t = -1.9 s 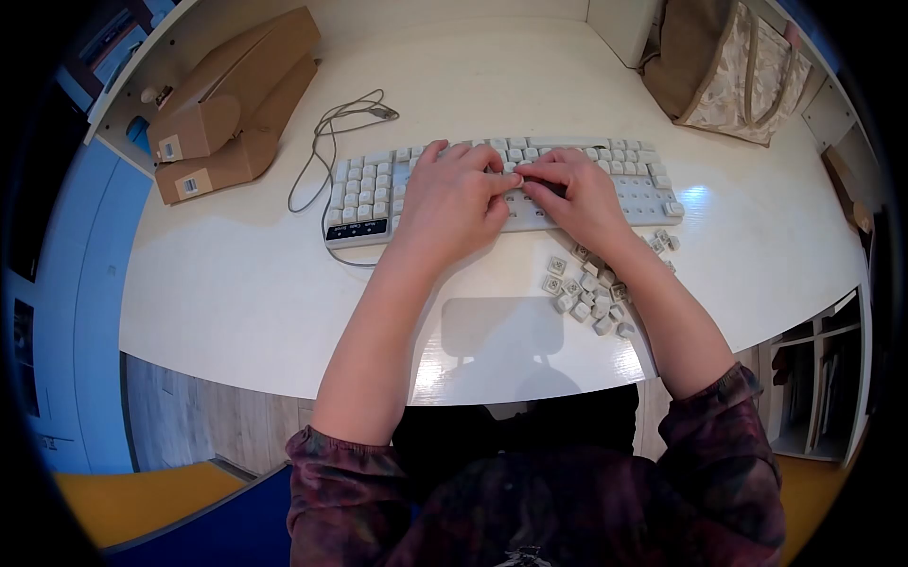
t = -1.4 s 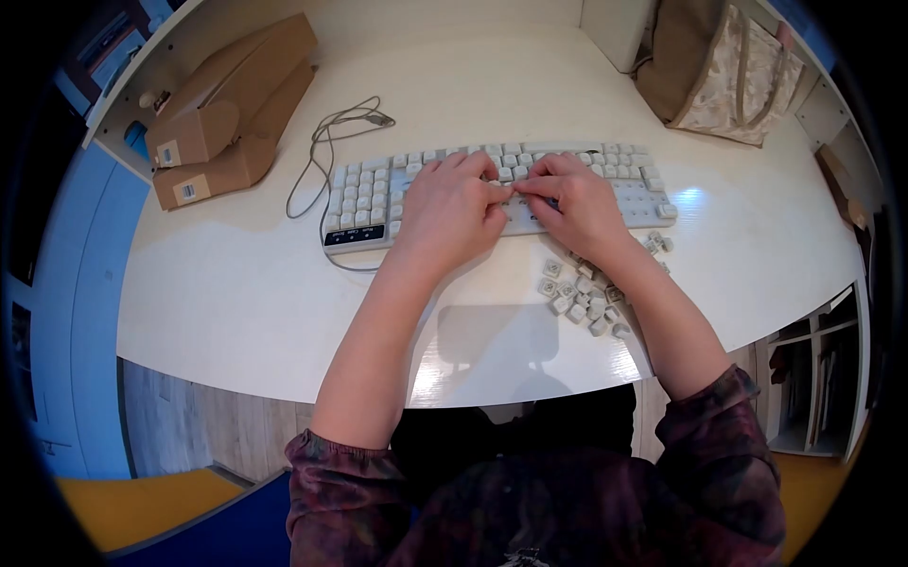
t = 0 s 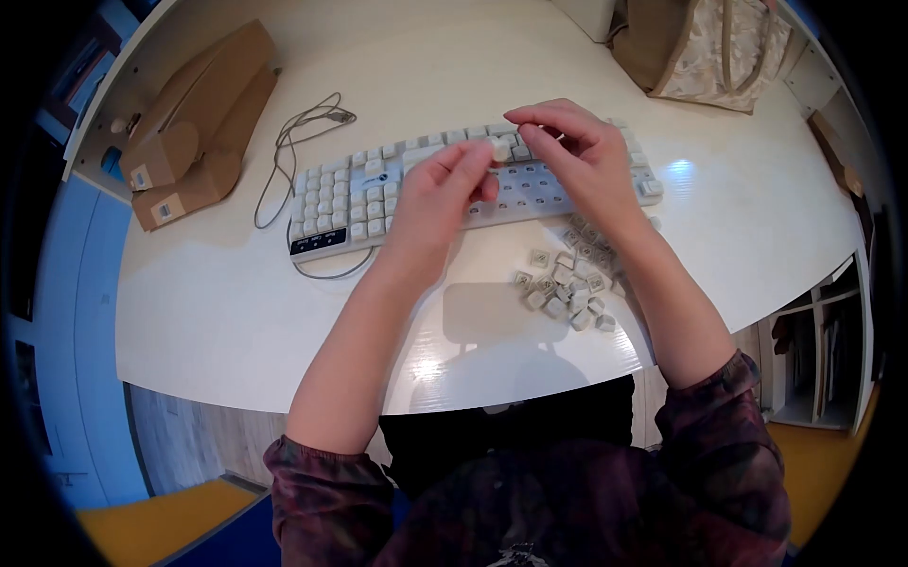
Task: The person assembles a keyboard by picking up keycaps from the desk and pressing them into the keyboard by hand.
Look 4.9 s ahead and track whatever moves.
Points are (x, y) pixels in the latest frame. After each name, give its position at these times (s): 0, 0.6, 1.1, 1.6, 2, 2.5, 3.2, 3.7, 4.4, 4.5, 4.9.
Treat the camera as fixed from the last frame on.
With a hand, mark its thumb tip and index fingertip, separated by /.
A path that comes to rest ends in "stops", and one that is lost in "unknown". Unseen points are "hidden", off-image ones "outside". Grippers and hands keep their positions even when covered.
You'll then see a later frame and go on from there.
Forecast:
white keycap: (499, 149) (498, 142) (498, 144) (496, 154) (495, 145) (502, 152) (491, 168) stops
left hand: (483, 143)/(499, 163) (479, 145)/(498, 155) (477, 143)/(495, 158) (474, 140)/(502, 152) (474, 144)/(494, 136) (449, 150)/(456, 129) (470, 194)/(487, 173) (476, 201)/(491, 178) (519, 237)/(527, 212) (529, 262)/(533, 237) (534, 268)/(531, 251)
right hand: (525, 134)/(510, 118) (507, 159)/(498, 128) (504, 161)/(503, 131) (508, 167)/(490, 138) (504, 164)/(499, 131) (508, 162)/(506, 141) (502, 180)/(501, 166) (515, 158)/(506, 144) (542, 121)/(531, 112) stops

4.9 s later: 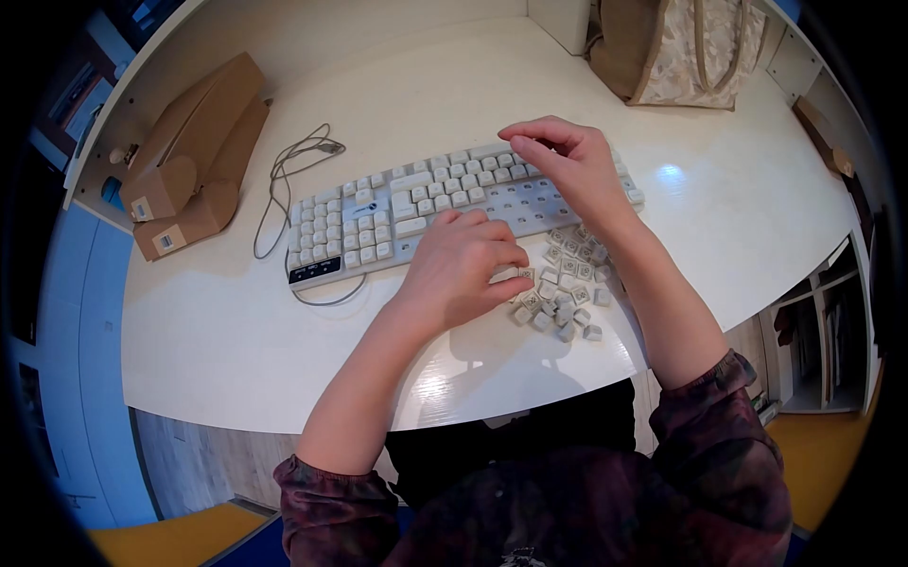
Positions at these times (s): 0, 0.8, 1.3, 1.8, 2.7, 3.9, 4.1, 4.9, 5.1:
white keycap: (526, 274) (473, 172) (473, 172) (493, 173) (497, 188) (496, 189) (497, 186) stops
left hand: (519, 285)/(515, 268) (450, 171)/(475, 189) (458, 171)/(480, 183) (459, 194)/(462, 167) (495, 228)/(493, 187) (499, 237)/(495, 189) (501, 235)/(496, 187) (500, 237)/(495, 188) (500, 232)/(492, 174)
right hand: (514, 143)/(503, 137) (486, 186)/(473, 161) (486, 183)/(477, 158) (501, 182)/(493, 162) (503, 197)/(501, 185) (501, 197)/(502, 185) (502, 197)/(502, 185) (505, 194)/(505, 182) (505, 188)/(505, 174)

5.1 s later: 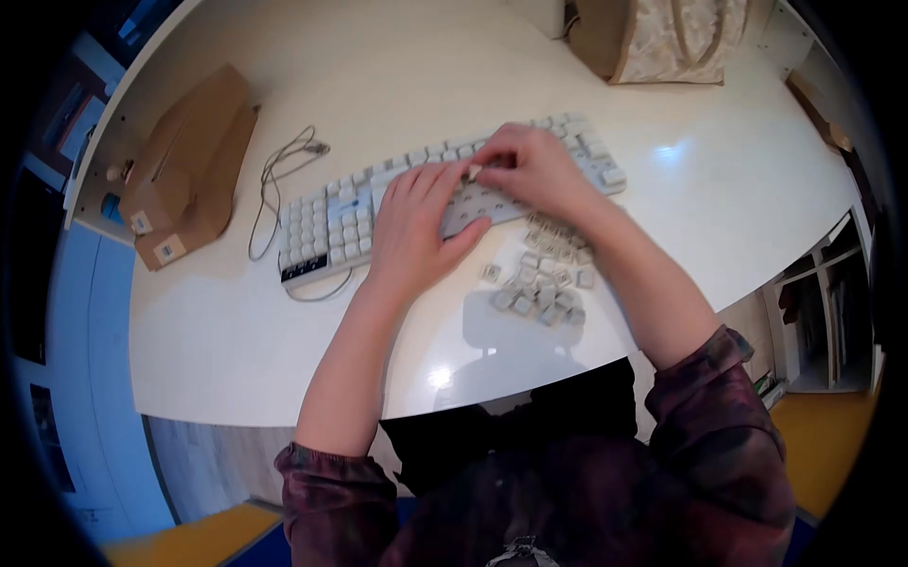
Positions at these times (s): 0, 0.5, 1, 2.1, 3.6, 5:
right hand: (482, 176)/(481, 162) (480, 182)/(480, 168) (477, 182)/(475, 170) (492, 171)/(476, 163) (506, 123)/(487, 114) (499, 134)/(483, 128)

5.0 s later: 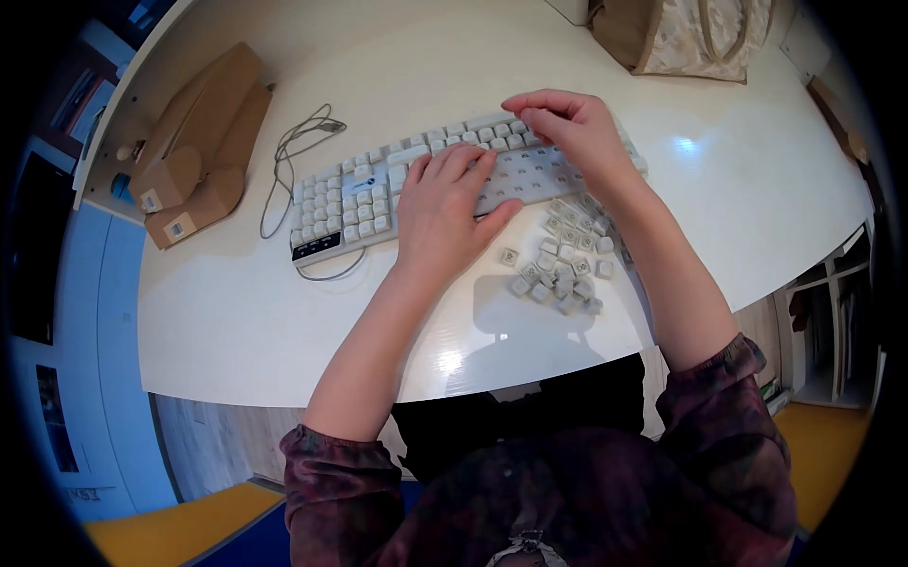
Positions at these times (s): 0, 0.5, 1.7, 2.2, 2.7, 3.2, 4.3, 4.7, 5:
left hand: (509, 205)/(493, 156) (506, 208)/(473, 129) (502, 205)/(485, 161) (498, 205)/(482, 162) (497, 208)/(484, 159) (497, 206)/(471, 138) (495, 207)/(477, 164) stops
right hand: (522, 116)/(506, 110) (500, 160)/(494, 148) (500, 162)/(498, 149) (500, 165)/(493, 151) (497, 167)/(492, 152) (496, 155)/(492, 140) (499, 165)/(493, 155) stops

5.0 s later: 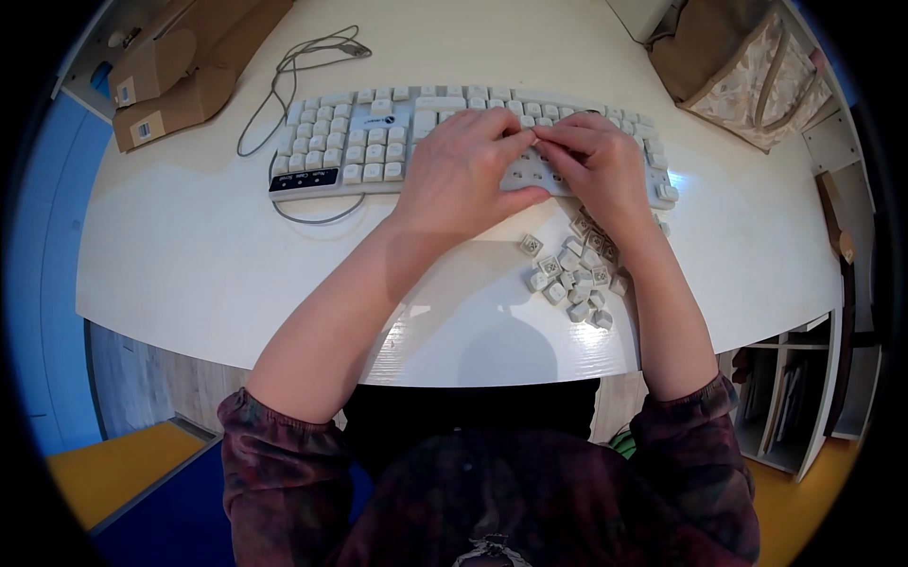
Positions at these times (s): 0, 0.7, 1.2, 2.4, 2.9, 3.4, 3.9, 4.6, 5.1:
white keycap: (532, 136) (532, 138) (531, 135) (536, 134) (553, 115) (590, 93) (582, 93) (549, 124) (550, 126)
left hand: (532, 192)/(527, 143) (534, 188)/(529, 138) (533, 188)/(528, 137) (534, 191)/(530, 137) (535, 192)/(540, 111) (532, 190)/(540, 98) (532, 191)/(541, 100) (538, 152)/(544, 97) (541, 143)/(548, 116)
right hand: (545, 148)/(544, 136) (542, 143)/(538, 130) (538, 140)/(536, 128) (546, 140)/(542, 127) (561, 123)/(554, 122) (611, 91)/(584, 98) (600, 95)/(575, 89) (569, 115)/(543, 123) (570, 119)/(543, 131)

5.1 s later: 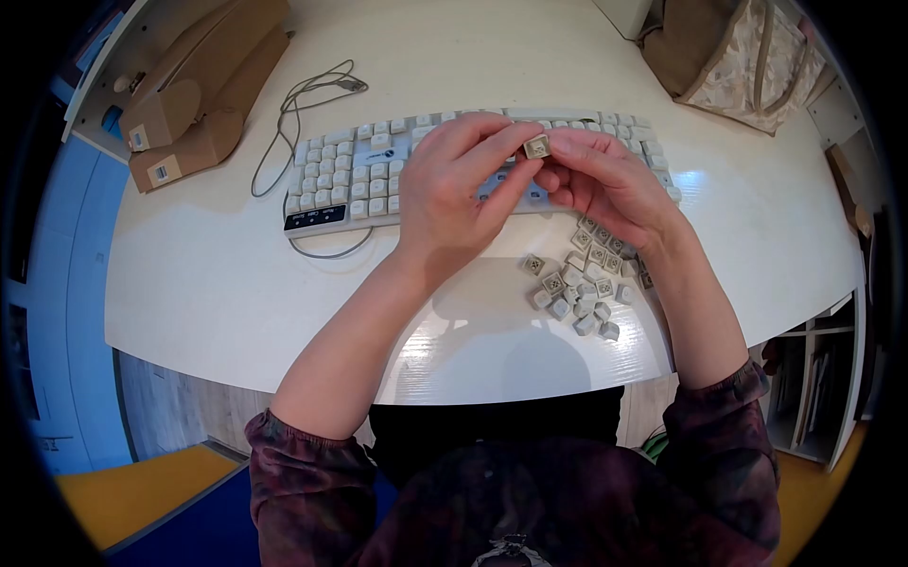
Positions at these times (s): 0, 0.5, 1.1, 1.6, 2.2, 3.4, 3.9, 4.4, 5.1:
white keycap: (532, 265) (532, 265) (532, 265) (532, 265) (532, 265) (535, 145) (531, 143) (534, 150) (535, 152)
left hand: (530, 165)/(532, 137) (522, 169)/(532, 125) (520, 163)/(517, 131) (497, 168)/(515, 139) (501, 178)/(522, 154) (525, 155)/(542, 147) (514, 134)/(537, 161) (516, 139)/(537, 173) (516, 141)/(539, 173)
right hand: (555, 137)/(531, 152) (541, 157)/(530, 138) (544, 156)/(534, 132) (547, 157)/(543, 138) (539, 160)/(538, 149) (557, 138)/(540, 121) (546, 157)/(534, 129) (544, 164)/(534, 133) (546, 167)/(536, 137)

